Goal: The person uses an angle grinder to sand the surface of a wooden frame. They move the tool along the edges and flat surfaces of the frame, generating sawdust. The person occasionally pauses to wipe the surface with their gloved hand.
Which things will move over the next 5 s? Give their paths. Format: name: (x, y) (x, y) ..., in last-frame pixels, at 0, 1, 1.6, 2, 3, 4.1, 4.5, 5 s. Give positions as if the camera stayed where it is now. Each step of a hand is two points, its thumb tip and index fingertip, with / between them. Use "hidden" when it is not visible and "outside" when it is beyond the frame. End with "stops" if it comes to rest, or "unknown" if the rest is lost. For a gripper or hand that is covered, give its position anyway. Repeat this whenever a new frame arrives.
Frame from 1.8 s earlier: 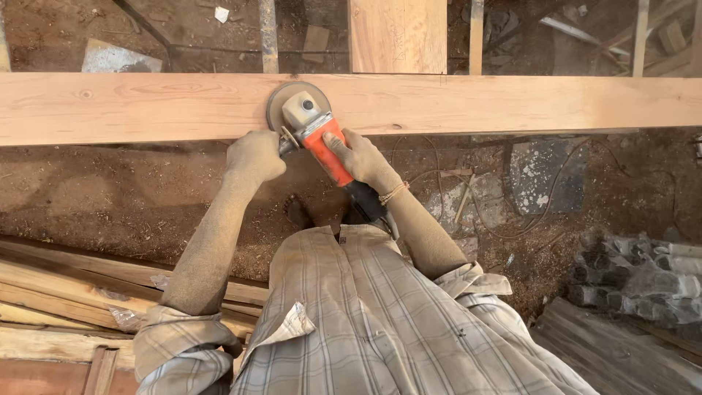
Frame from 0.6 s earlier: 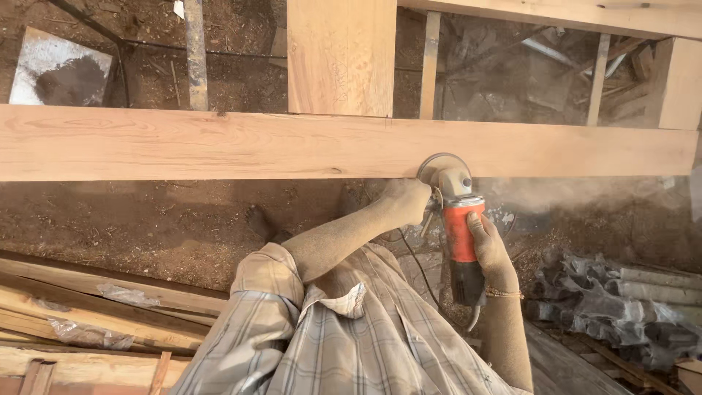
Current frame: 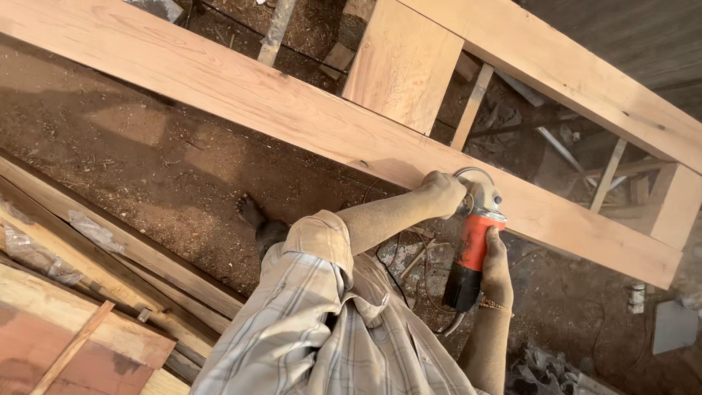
orange angle grinder: (479, 228) (315, 183) (420, 218) (374, 174) (64, 71) (36, 28) (89, 46) (179, 112)
left hand: (445, 207)/(445, 197) (266, 198)/(269, 188) (381, 211)/(382, 209) (336, 181)/(336, 176) (49, 116)/(50, 109) (8, 66)/(14, 58) (49, 70)/(57, 63) (159, 96)/(163, 94)
right hand: (495, 226)/(471, 225) (319, 178)/(327, 184) (429, 214)/(416, 216) (374, 165)/(367, 169) (40, 57)/(75, 73) (13, 11)/(52, 32) (68, 29)/(99, 51) (149, 118)/(187, 113)

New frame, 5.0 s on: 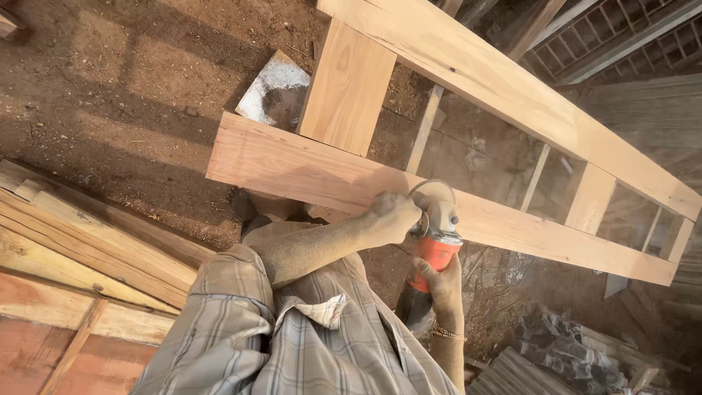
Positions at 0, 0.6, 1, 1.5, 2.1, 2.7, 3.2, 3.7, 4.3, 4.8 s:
orange angle grinder: (438, 247) (495, 312) (514, 352) (526, 383) (502, 296) (434, 154) (380, 109) (422, 122) (495, 169) (450, 143)
left hand: (401, 224)/(404, 221) (342, 227)/(331, 186) (389, 68)/(370, 19) (361, 71)/(343, 17) (297, 212)/(278, 173) (384, 155)/(370, 117) (323, 112)/(326, 93) (365, 122)/(368, 112) (400, 105)/(395, 55) (359, 151)/(343, 121)
right hand: (419, 257)/(432, 240) (478, 310)/(489, 305) (500, 346)/(511, 347) (514, 359)/(525, 361) (486, 290)/(497, 287) (420, 173)/(433, 153) (370, 129)/(387, 107) (415, 136)/(426, 115) (478, 177)/(484, 166) (438, 160)/(449, 145)

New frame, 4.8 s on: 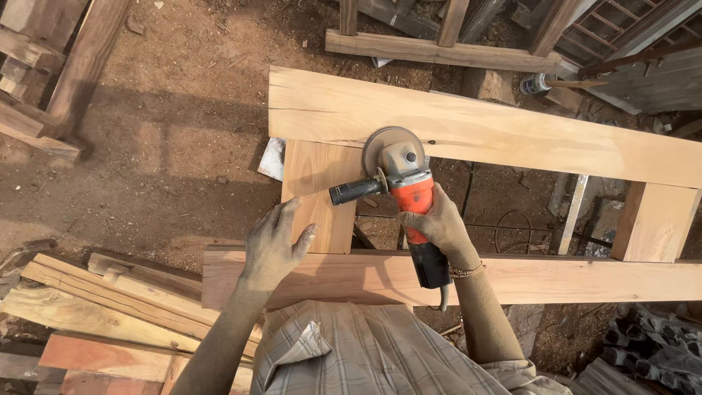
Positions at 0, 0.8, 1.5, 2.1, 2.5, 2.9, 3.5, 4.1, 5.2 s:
orange angle grinder: (411, 192) (302, 186) (427, 215) (495, 258) (520, 305) (533, 357) (553, 354) hidden (603, 261)
left hand: (313, 226)/(293, 197) (254, 209)/(242, 194) (335, 173)/(324, 147) (307, 141)/(281, 95) (302, 112)/(279, 64) (289, 102)/(265, 58) unknown
right hand: (400, 216)/(413, 192) (299, 218)/(319, 180) (409, 232)/(420, 212) (482, 263)/(490, 252) (507, 305)/(517, 298) (525, 347)/(534, 342) (540, 352)/(546, 344) unknown

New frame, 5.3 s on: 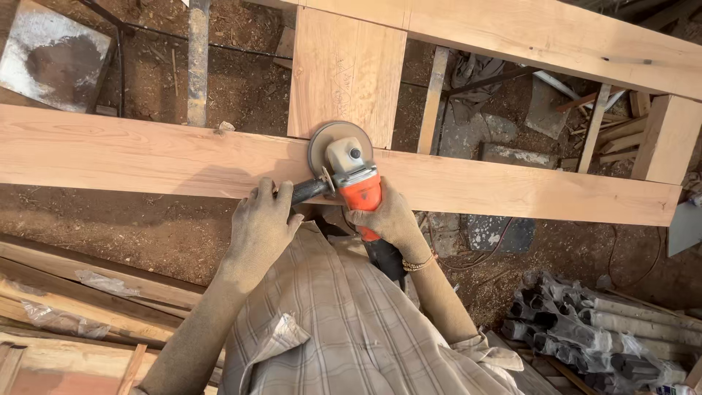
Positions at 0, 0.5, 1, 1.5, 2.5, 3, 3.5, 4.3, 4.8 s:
orange angle grinder: (360, 190) (316, 166) (355, 173) (363, 181) (268, 131) (389, 167) (393, 172) (381, 168) (488, 179)
left hand: (302, 216)/(287, 188) (264, 186)/(259, 175) (300, 190)/(297, 170) (308, 188)/(310, 171) (228, 157)/(218, 143) (338, 182)/(339, 161) (337, 173)/(337, 158) (332, 185)/(325, 167) (443, 178)/(446, 166)
right hand: (349, 214)/(367, 184) (311, 178)/(332, 169) (354, 180)/(366, 178) (365, 185)/(373, 180) (265, 139)/(292, 136) (392, 171)/(404, 174) (398, 172)/(400, 168) (390, 172)/(394, 172) (499, 184)/(494, 186)

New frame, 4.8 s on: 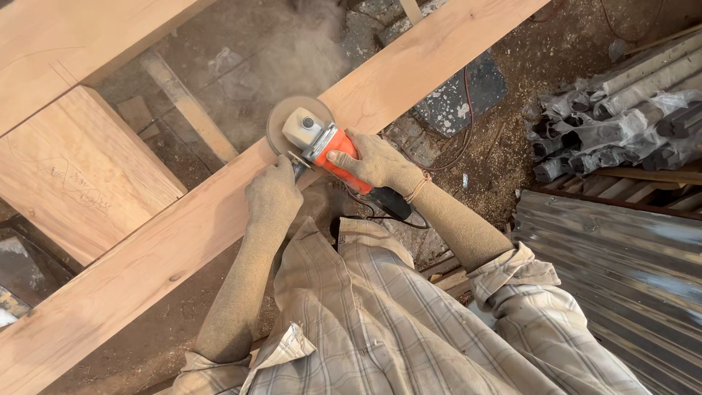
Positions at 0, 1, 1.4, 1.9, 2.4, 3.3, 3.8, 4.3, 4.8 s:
orange angle grinder: (331, 148) (420, 81) (292, 152) (114, 300) (319, 209) (530, 64) (408, 113) (296, 167) (372, 104)
left hand: (290, 184)/(282, 171) (359, 96)/(361, 83) (248, 196)/(241, 185) (141, 335)/(119, 328) (295, 252)/(281, 241) (472, 98)/(471, 83) (367, 149)/(359, 137) (292, 213)/(278, 206) (350, 150)/(336, 144)
right hand: (329, 157)/(348, 145) (423, 70)/(415, 84) (288, 159)/(303, 146) (112, 320)/(142, 282) (311, 227)/(334, 205) (537, 60)/(527, 63) (416, 115)/(416, 107) (303, 177)/(318, 158) (378, 114)/(381, 99)

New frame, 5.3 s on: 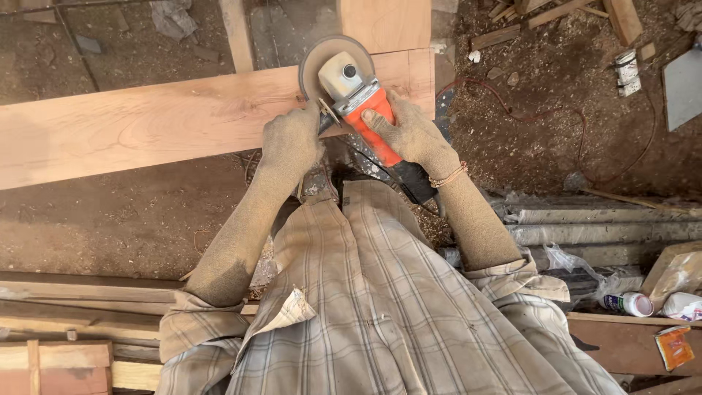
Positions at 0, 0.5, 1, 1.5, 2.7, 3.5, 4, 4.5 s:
orange angle grinder: (366, 112) (423, 97) (451, 102) (386, 85) (449, 94) (386, 102) (493, 123) (522, 165)
left hand: (308, 136)/(307, 120) (364, 126)/(365, 107) (393, 121)/(395, 100) (333, 124)/(323, 104) (391, 117)/(391, 93) (337, 134)/(333, 119) (442, 125)/(443, 109) (400, 93)/(392, 44)
right hand: (362, 113)/(376, 88) (427, 101)/(433, 93) (458, 101)/(455, 92) (404, 87)/(407, 91) (452, 91)/(453, 88) (387, 107)/(399, 96) (492, 126)/(497, 118) (505, 170)/(519, 154)

